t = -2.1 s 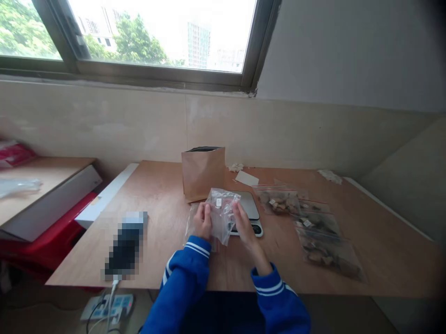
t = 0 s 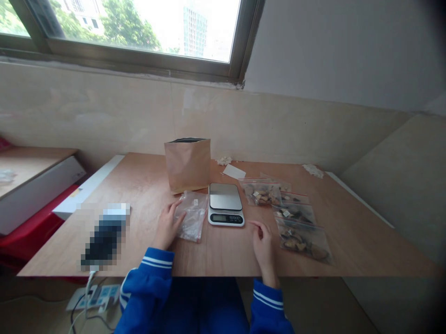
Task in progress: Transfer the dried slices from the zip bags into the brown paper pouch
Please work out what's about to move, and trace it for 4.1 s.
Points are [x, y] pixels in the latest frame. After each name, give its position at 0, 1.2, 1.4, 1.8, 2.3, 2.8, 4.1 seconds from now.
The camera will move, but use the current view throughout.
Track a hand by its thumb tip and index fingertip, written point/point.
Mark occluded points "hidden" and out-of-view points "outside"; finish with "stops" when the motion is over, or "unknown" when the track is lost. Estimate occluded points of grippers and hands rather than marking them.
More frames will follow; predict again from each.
empty clear zip bag: [192, 215] [178, 229] stops
clear zip bag of tan slices: [262, 195] [276, 212] [250, 235] [232, 227] [203, 213] [201, 215] [224, 232]
left hand: [183, 213]/[182, 202] [184, 220]/[185, 205] [187, 222]/[191, 208] [220, 228]/[216, 233] [216, 235]/[213, 227] [201, 226]/[206, 228] [201, 227]/[199, 244]
right hand: [256, 227]/[249, 223] [295, 219]/[297, 218] [281, 227]/[283, 229] [241, 220]/[260, 215] [212, 225]/[211, 223] [205, 232]/[202, 232] [251, 221]/[250, 224]

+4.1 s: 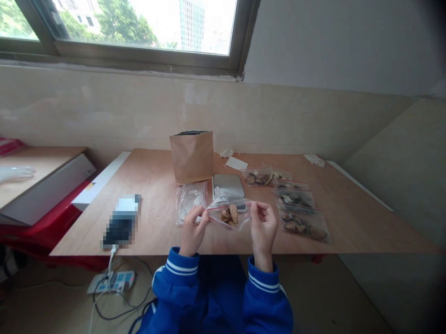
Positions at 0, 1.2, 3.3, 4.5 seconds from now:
clear zip bag of tan slices: [229, 213] [203, 188] [199, 193] [196, 189]
handful of dried slices: hidden hidden [200, 194] [195, 134]
left hand: [208, 209]/[207, 224] [192, 184]/[199, 181] [187, 187]/[196, 186] [187, 187]/[196, 186]
right hand: [253, 202]/[253, 206] [213, 199]/[203, 186] [196, 197]/[194, 193] [191, 132]/[191, 135]

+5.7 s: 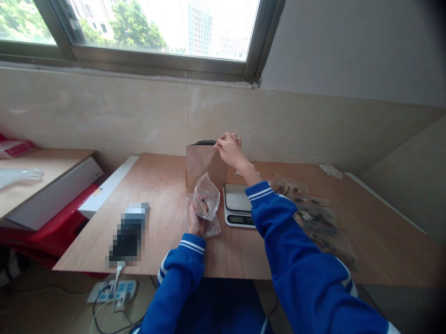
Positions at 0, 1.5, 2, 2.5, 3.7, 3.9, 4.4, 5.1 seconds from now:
handful of dried slices: hidden hidden hidden [205, 205] [209, 191] [217, 177] [214, 120] [214, 144]
right hand: [216, 145]/[215, 149] [209, 223]/[210, 217] [204, 213]/[203, 209] [202, 217]/[200, 213] [202, 190]/[204, 194] [212, 172]/[212, 177] [209, 119]/[209, 124] [210, 142]/[209, 145]

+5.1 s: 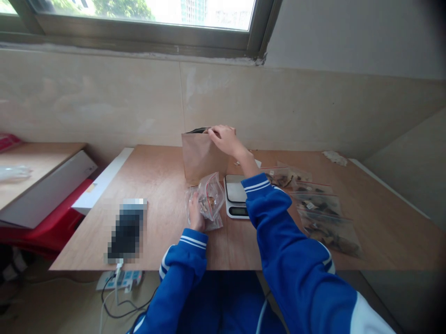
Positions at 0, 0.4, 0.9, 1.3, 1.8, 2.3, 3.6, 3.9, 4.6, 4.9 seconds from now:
clear zip bag of tan slices: [210, 198] [210, 198] [211, 202] [211, 202] [213, 202] [213, 202] hidden [213, 202] [234, 205] [233, 206]
handful of dried slices: hidden hidden [212, 206] [220, 193] [205, 113] [206, 126] [212, 134] hidden hidden hidden
right hand: [209, 131]/[207, 134] [216, 166]/[211, 169] [205, 211]/[202, 204] [213, 195]/[210, 191] [199, 110]/[197, 108] [201, 124]/[199, 123] [207, 127]/[204, 137] [205, 130]/[204, 138] [249, 190]/[247, 191] [247, 205]/[239, 198]

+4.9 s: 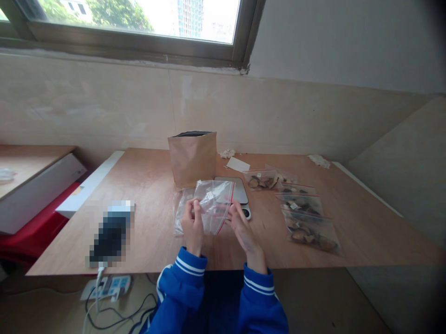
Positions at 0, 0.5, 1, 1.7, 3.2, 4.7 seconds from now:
clear zip bag of tan slices: [213, 204] [198, 206] [196, 209] [189, 220] stops
clear zip bag of brown slices: [311, 233] [311, 233] [319, 236] [301, 220] [206, 230] [221, 233]
left hand: [199, 202]/[203, 203] [179, 201]/[185, 203] [190, 204]/[175, 191] [195, 214]/[194, 198] [211, 225]/[211, 233] [205, 220]/[216, 211]
right hand: [229, 204]/[224, 198] [240, 214]/[237, 214] [288, 233]/[307, 227] [313, 230]/[310, 225] [216, 235]/[209, 234] [245, 215]/[239, 219]

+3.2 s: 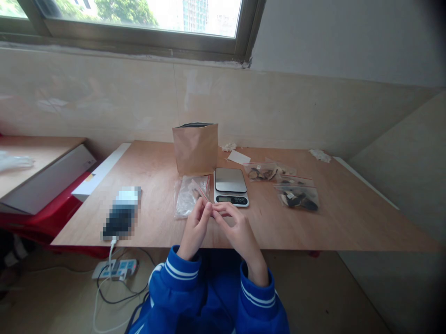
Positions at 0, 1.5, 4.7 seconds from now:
clear zip bag of brown slices: [206, 199] [219, 205] [192, 182]
left hand: [210, 204]/[211, 212] [205, 201]/[216, 196] [191, 179]/[192, 180]
right hand: [215, 212]/[209, 212] [241, 195]/[237, 200] [188, 127]/[188, 125]

